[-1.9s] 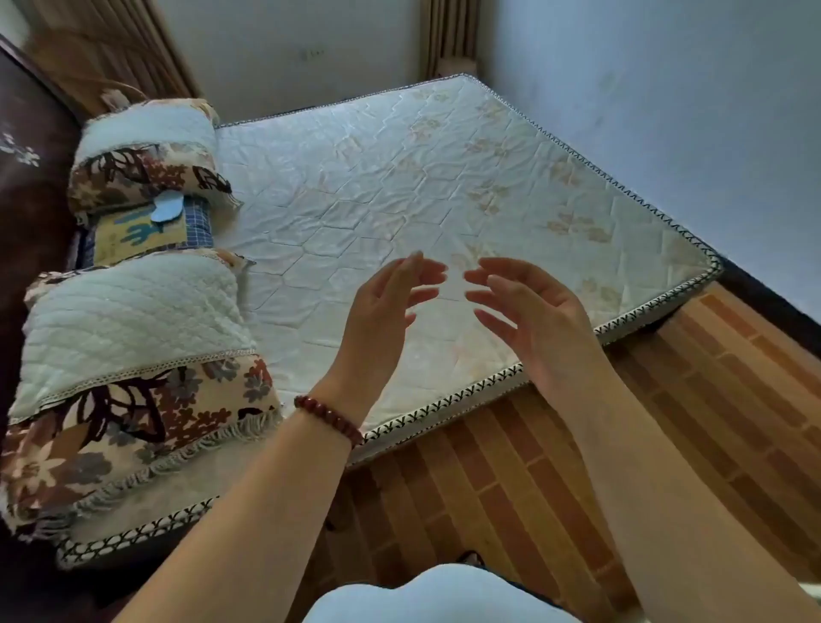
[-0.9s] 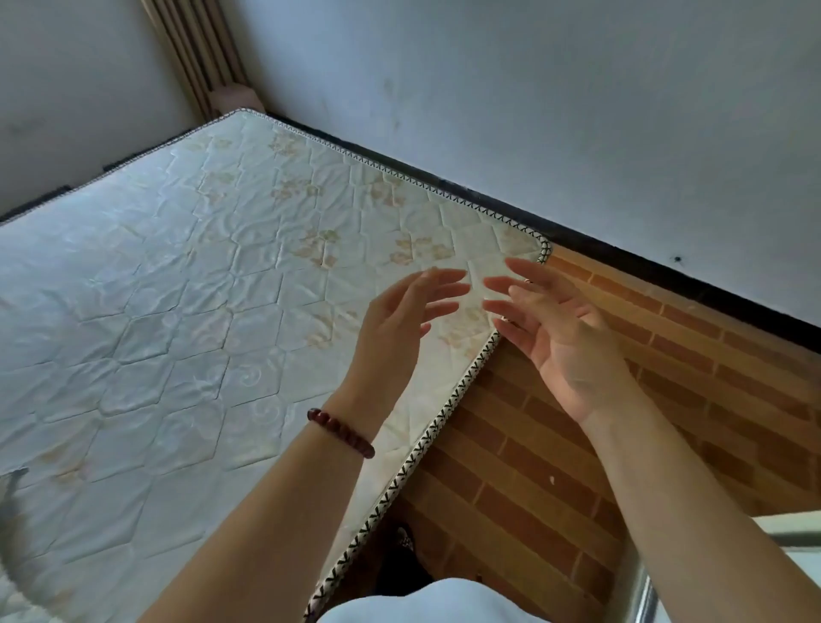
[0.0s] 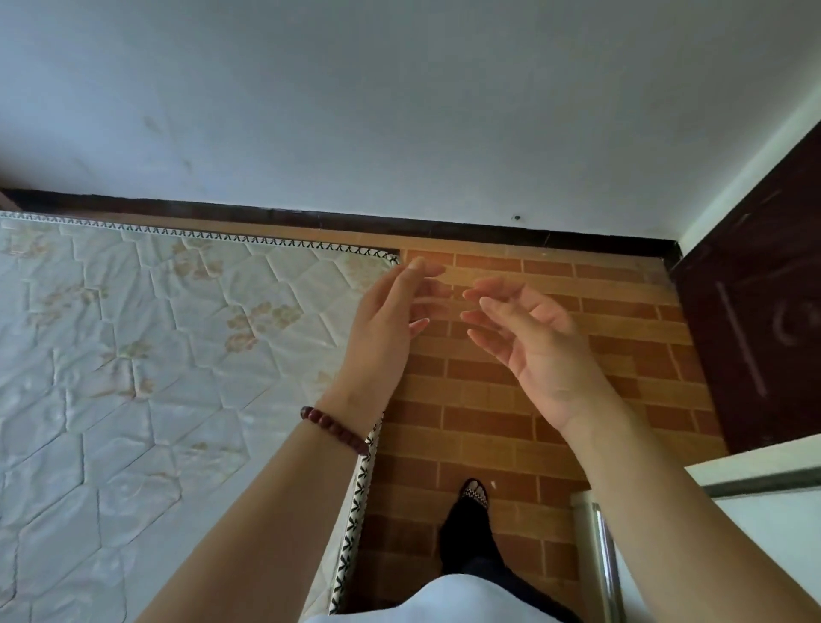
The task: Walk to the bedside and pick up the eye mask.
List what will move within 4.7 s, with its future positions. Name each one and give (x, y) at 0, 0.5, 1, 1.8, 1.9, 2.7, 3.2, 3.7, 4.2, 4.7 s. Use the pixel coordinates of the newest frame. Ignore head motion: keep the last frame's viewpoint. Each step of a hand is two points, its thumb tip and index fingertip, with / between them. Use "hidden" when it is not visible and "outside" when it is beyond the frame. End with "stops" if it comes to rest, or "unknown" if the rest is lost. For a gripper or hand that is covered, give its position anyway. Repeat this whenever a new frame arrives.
left hand: (420, 264)/(452, 275) (538, 112)/(564, 123) (524, 25)/(542, 35) outside outside outside outside outside outside outside
right hand: (479, 300)/(476, 290) (587, 140)/(585, 130) (557, 47)/(557, 37) outside outside outside outside outside outside outside

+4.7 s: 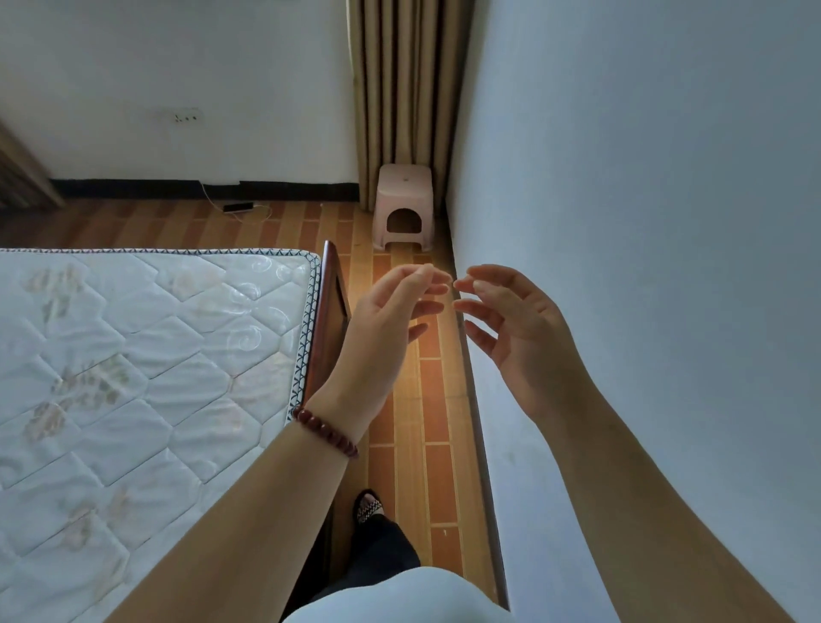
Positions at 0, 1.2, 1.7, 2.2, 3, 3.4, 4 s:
left hand: (425, 266)/(453, 285) outside outside outside outside outside outside
right hand: (474, 280)/(466, 274) outside outside outside outside outside outside

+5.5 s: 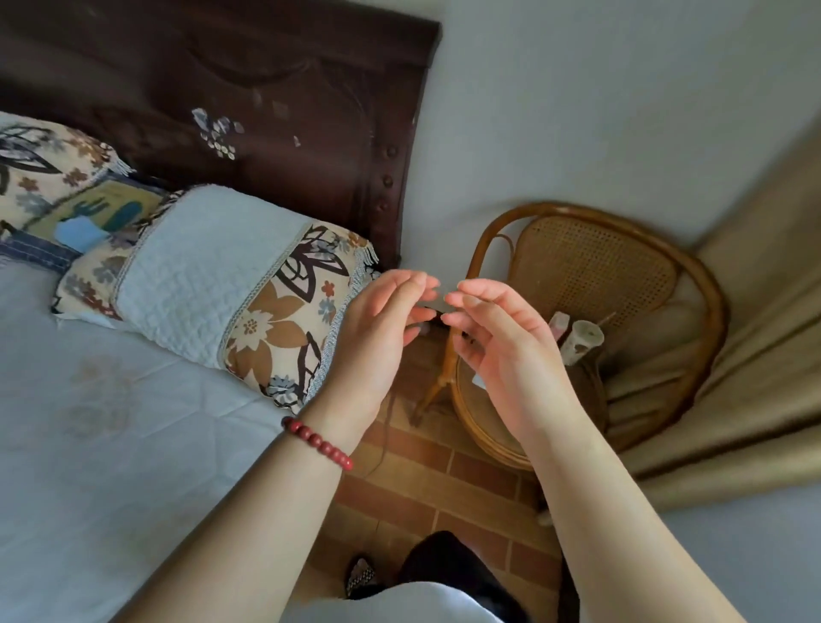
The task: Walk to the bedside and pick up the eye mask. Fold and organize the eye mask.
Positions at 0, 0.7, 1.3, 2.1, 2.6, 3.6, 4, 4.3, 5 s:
left hand: (423, 275)/(448, 282) (226, 154)/(245, 158) (93, 141)/(112, 136) (34, 54)/(54, 47) outside outside (34, 155)/(20, 140) (62, 192)/(52, 181) (96, 242)/(86, 240)
right hand: (465, 296)/(456, 288) (261, 164)/(251, 158) (118, 132)/(105, 120) (66, 68)/(57, 49) (23, 47)/(10, 30) outside (23, 152)/(25, 148) (58, 194)/(54, 187) (95, 230)/(93, 227)

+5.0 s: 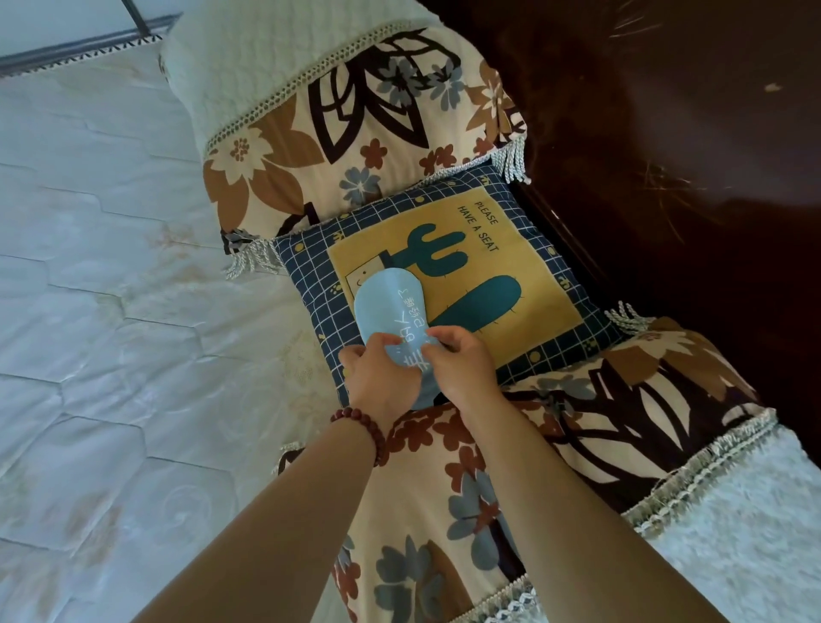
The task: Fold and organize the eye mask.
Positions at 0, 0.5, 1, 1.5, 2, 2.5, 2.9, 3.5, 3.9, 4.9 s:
light blue eye mask: (402, 331) (448, 319) hidden hidden hidden hidden hidden hidden outside outside
left hand: (411, 363)/(398, 338) (435, 320)/(447, 296) unknown
right hand: (425, 343)/(425, 326) (472, 306)/(464, 305) unknown

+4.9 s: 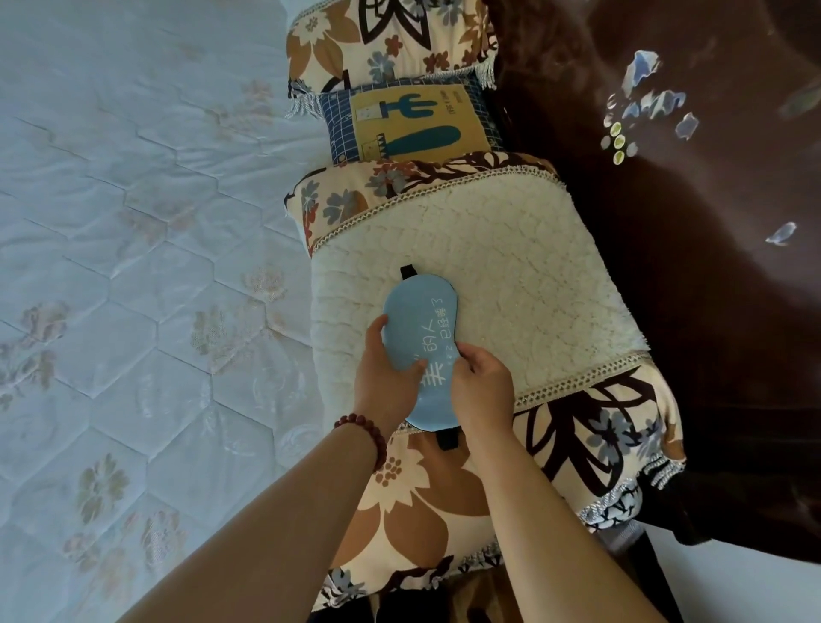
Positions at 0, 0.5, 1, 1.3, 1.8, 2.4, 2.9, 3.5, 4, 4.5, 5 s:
light blue eye mask: (426, 349) (421, 343) (419, 343) (414, 350) (414, 336) (439, 339) (445, 357) (453, 357) (491, 344) (576, 321) (485, 301)
left hand: (423, 355)/(388, 312) (413, 342)/(385, 297) (414, 316)/(410, 315) (414, 322)/(406, 336) (407, 313)/(372, 291) (418, 332)/(417, 324) (422, 346)/(417, 335) (440, 323)/(435, 343) (479, 306)/(473, 313) (559, 280)/(573, 261) (462, 215)/(427, 218)
right hand: (459, 356)/(446, 341) (434, 343)/(420, 338) (426, 321)/(426, 312) (425, 324)/(439, 311) (434, 318)/(441, 322) (450, 331)/(455, 327) (469, 347)/(475, 345) (479, 330)/(465, 339) (525, 303)/(507, 319) (646, 252)/(608, 274) (580, 179)/(545, 224)

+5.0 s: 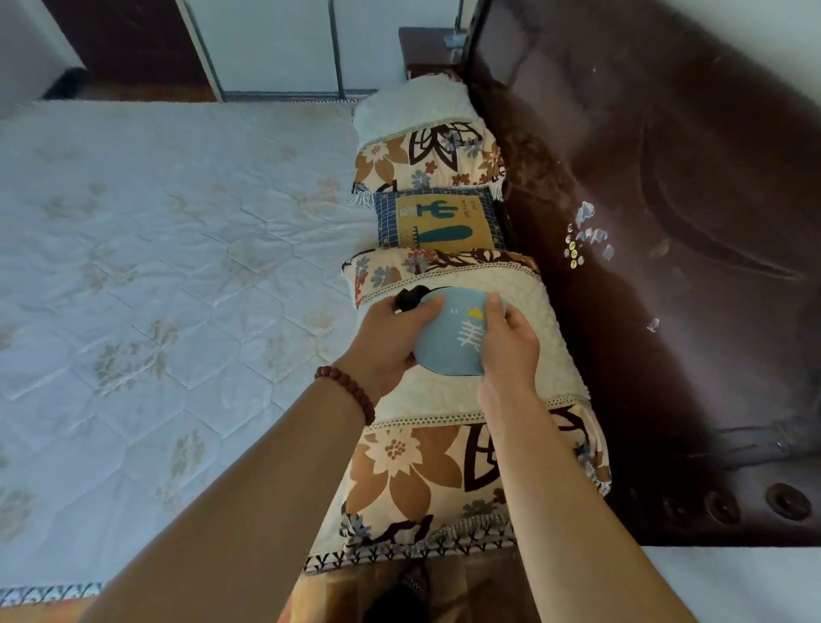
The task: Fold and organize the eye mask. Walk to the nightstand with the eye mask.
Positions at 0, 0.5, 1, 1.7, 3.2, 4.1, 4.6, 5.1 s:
light blue eye mask: (450, 331) (231, 409) outside outside hidden hidden outside outside
left hand: (442, 301)/(432, 299) (179, 407)/(198, 378) outside unknown
right hand: (488, 291)/(474, 306) (267, 352)/(252, 365) outside outside unknown

